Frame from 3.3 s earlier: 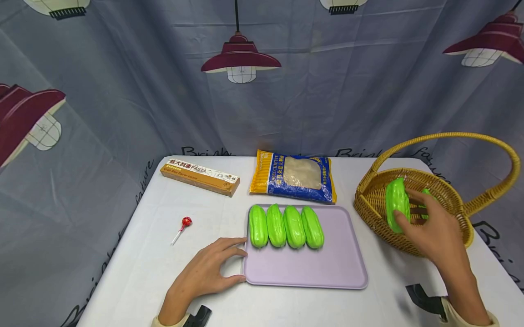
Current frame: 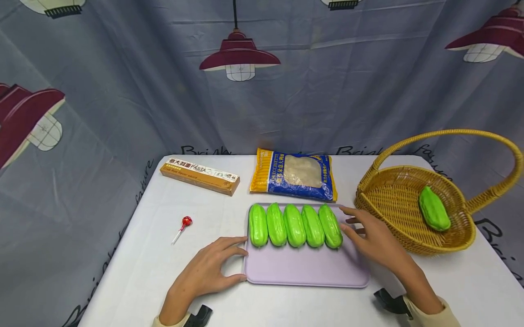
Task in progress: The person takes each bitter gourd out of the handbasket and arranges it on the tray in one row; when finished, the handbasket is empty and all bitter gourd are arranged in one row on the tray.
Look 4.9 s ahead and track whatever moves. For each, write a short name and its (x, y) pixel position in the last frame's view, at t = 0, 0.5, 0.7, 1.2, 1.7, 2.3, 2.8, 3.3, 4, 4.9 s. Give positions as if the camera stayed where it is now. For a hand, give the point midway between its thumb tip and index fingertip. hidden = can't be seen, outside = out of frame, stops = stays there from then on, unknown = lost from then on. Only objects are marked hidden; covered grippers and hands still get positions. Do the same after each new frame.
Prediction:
green bitter gourd: (434, 209) (434, 209) (434, 209) (434, 209) (425, 203) (424, 201) (421, 201) (414, 206) (398, 204) hidden
right hand: (347, 217) (370, 211) (382, 209) (408, 200) (422, 196) (429, 197) (431, 202) (427, 206) (410, 204) unknown

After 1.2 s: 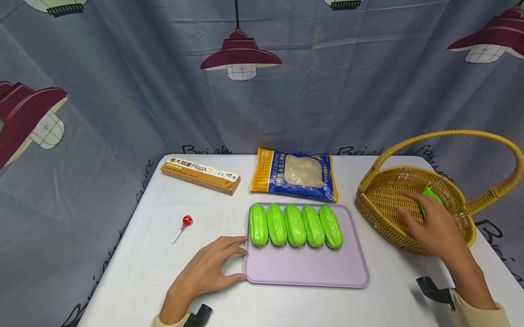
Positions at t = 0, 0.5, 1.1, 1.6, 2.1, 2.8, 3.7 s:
green bitter gourd: (432, 198) (427, 203) (426, 202) (423, 202) (416, 206) (402, 205) hidden
right hand: (409, 201) (422, 197) (430, 197) (432, 203) (427, 207) (410, 204) unknown

